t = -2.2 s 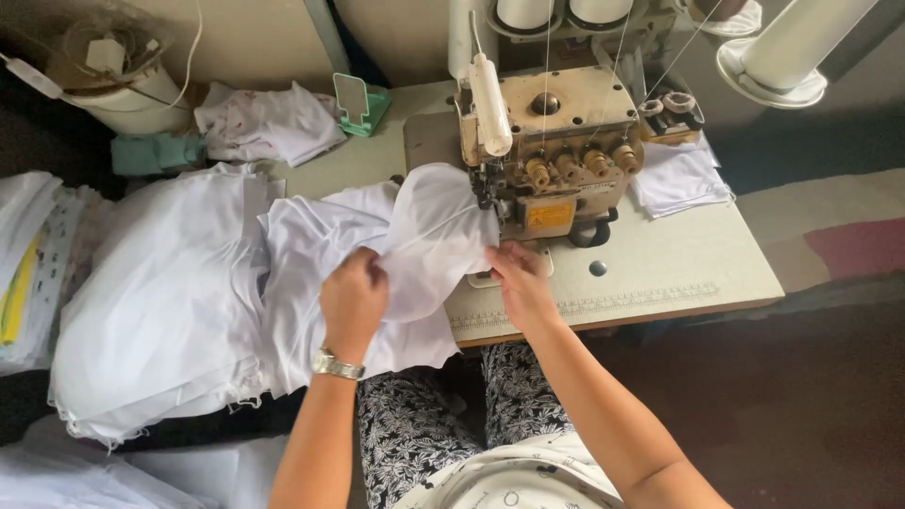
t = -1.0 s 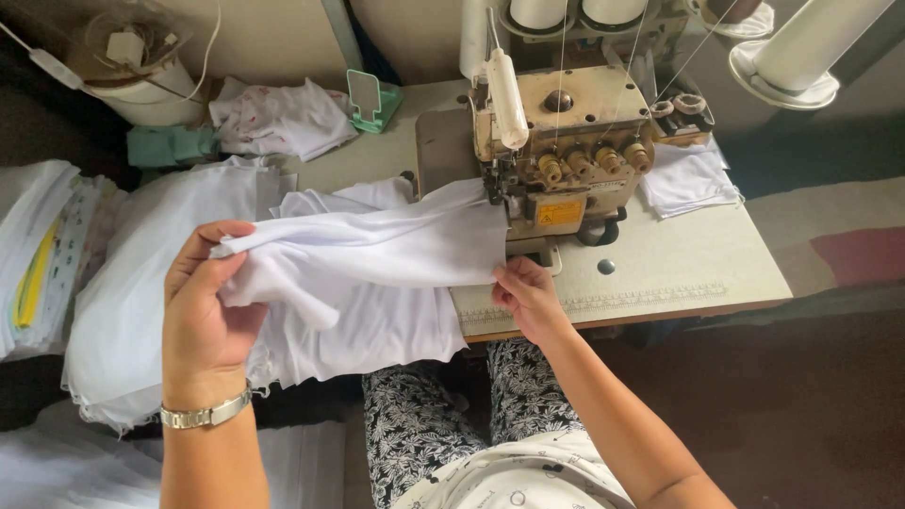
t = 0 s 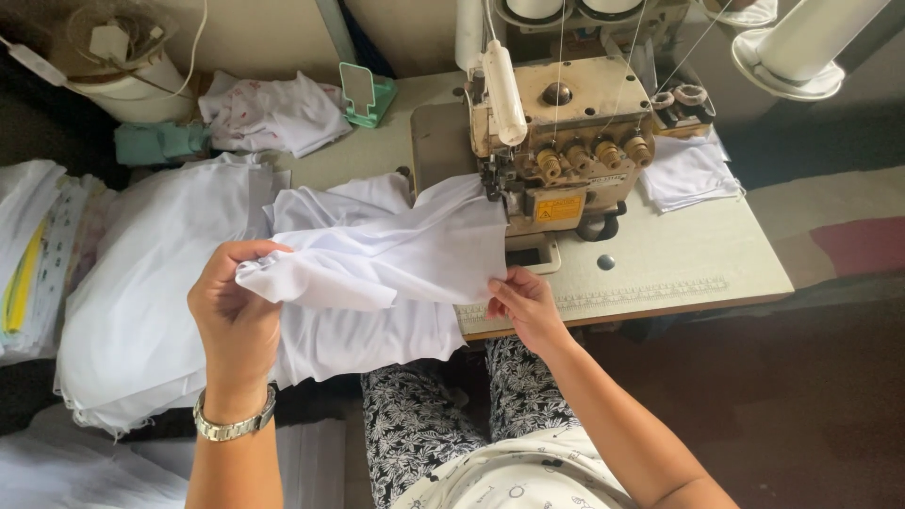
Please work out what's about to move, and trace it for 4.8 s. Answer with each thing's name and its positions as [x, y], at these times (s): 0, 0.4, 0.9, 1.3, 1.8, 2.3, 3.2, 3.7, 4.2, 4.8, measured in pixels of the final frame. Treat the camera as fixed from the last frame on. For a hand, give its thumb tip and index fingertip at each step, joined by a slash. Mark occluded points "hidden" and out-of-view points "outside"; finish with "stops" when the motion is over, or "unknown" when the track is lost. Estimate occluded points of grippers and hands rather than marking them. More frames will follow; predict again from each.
white fabric piece: [389, 254] [393, 255] [395, 256] [410, 256] [414, 253] [419, 247] [421, 244] [421, 244] [422, 243] [429, 244]
left hand: [289, 255]/[282, 260] [298, 259]/[287, 259] [297, 244]/[296, 254] [305, 248]/[307, 253] [303, 255]/[307, 256] [319, 242]/[321, 243] [338, 229]/[343, 236] [336, 246]/[337, 243] [349, 274]/[340, 235] [367, 304]/[353, 273]
right hand: [491, 284]/[492, 285] [492, 284]/[491, 284] [487, 284]/[490, 282] [491, 276]/[494, 276] [488, 271]/[489, 273] [488, 265]/[489, 268] [490, 257]/[492, 257] [492, 255]/[498, 256] [496, 252]/[494, 251] [496, 252]/[493, 248]

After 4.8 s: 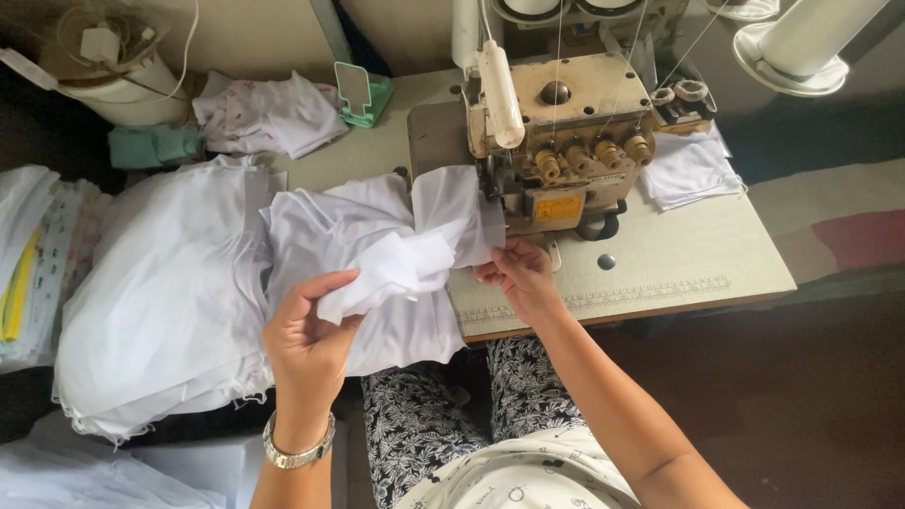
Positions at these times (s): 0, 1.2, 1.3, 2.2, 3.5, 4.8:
white fabric piece: [424, 247] [421, 255] [421, 254] [424, 253] [426, 254] [404, 238]
left hand: [362, 311]/[346, 279] [334, 275]/[328, 280] [334, 275]/[329, 281] [338, 270]/[344, 276] [343, 276]/[344, 283] [341, 293]/[334, 297]
right hand: [494, 254]/[491, 250] [491, 254]/[488, 251] [491, 254]/[488, 251] [494, 257]/[495, 252] [496, 254]/[497, 250] [457, 242]/[451, 206]

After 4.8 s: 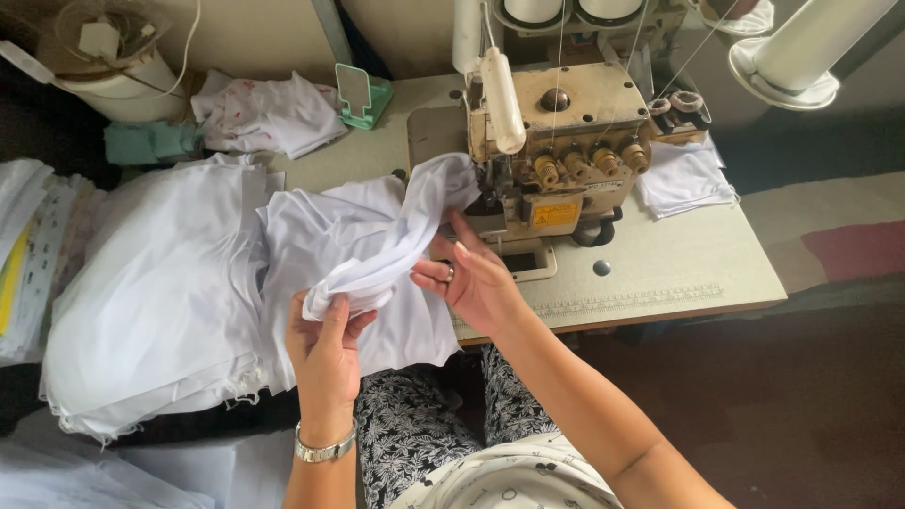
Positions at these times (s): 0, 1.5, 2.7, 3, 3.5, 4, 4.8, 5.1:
white fabric piece: [403, 240] [508, 329] [435, 337] [417, 361] [399, 395] [253, 401] [250, 273] [250, 273]
left hand: [339, 295]/[332, 298] [523, 403]/[503, 403] [380, 338]/[356, 332] [336, 346]/[328, 352] [276, 457]/[270, 461] [167, 259]/[154, 251] [350, 361]/[345, 347] [244, 400]/[251, 384]
right hand: [456, 246]/[450, 210] [511, 224]/[510, 235] [555, 308]/[560, 300] [557, 287]/[553, 290] [580, 296]/[573, 293] [383, 228]/[381, 218] [244, 331]/[219, 325] [215, 336]/[217, 336]

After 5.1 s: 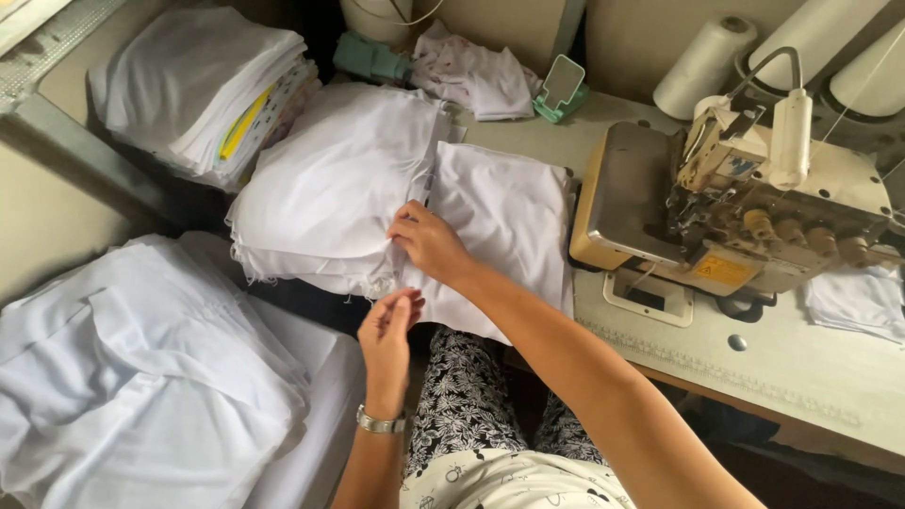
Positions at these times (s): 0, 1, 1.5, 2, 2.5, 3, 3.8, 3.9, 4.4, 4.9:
white fabric piece: [337, 177] [453, 183] [552, 255] [570, 294] [663, 280] [749, 313] [566, 266] [568, 262] [596, 249] [606, 245]
left hand: [406, 298]/[413, 288] [544, 239]/[517, 231] [556, 236]/[552, 224] [613, 237]/[651, 254] [600, 226]/[583, 256] [658, 280]/[631, 283] [684, 199]/[675, 203] [646, 203]/[646, 205] [644, 261]/[652, 248] [675, 268]/[674, 221]
right hand: [391, 237]/[392, 237] [589, 210]/[584, 192] [656, 245]/[632, 250] [622, 322]/[622, 303] [899, 247]/[873, 271] outside [630, 298]/[621, 289] [641, 289]/[650, 260] [675, 277]/[711, 237] [680, 269]/[722, 237]

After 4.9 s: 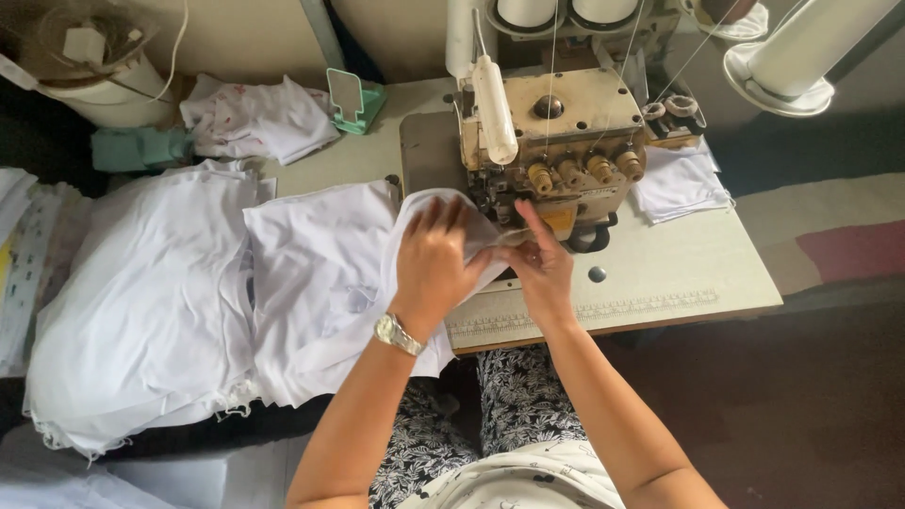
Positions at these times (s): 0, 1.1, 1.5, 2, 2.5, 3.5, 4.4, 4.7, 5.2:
white fabric piece: [438, 247] [440, 231] [430, 232] [421, 246] [364, 253] [376, 266] [384, 273] [388, 273] [396, 270]
left hand: [493, 251]/[470, 209] [421, 202]/[421, 198] [399, 274]/[385, 262] [379, 276]/[353, 246] [200, 274]/[217, 283] [257, 297]/[258, 259] [268, 261]/[271, 286] [288, 260]/[283, 290] [287, 267]/[286, 292]
right hand: [498, 250]/[517, 206] [487, 251]/[519, 229] [476, 254]/[498, 252] [481, 256]/[494, 258] [473, 265]/[482, 263] [479, 294]/[478, 297] [481, 293]/[479, 295] [478, 288]/[478, 291] [475, 279]/[475, 282]

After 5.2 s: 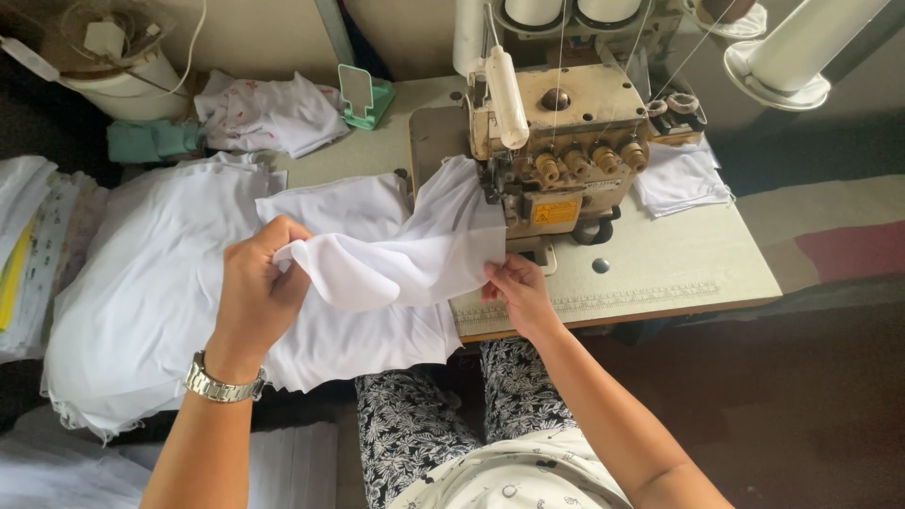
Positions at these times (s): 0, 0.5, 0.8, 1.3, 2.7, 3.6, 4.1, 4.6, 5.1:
left hand: [309, 243]/[308, 267] [320, 249]/[323, 266] [331, 249]/[333, 266] [340, 250]/[349, 255] [335, 266]/[328, 245] [311, 267]/[320, 250] [329, 257]/[336, 255] [327, 260]/[343, 263] [324, 261]/[330, 282]

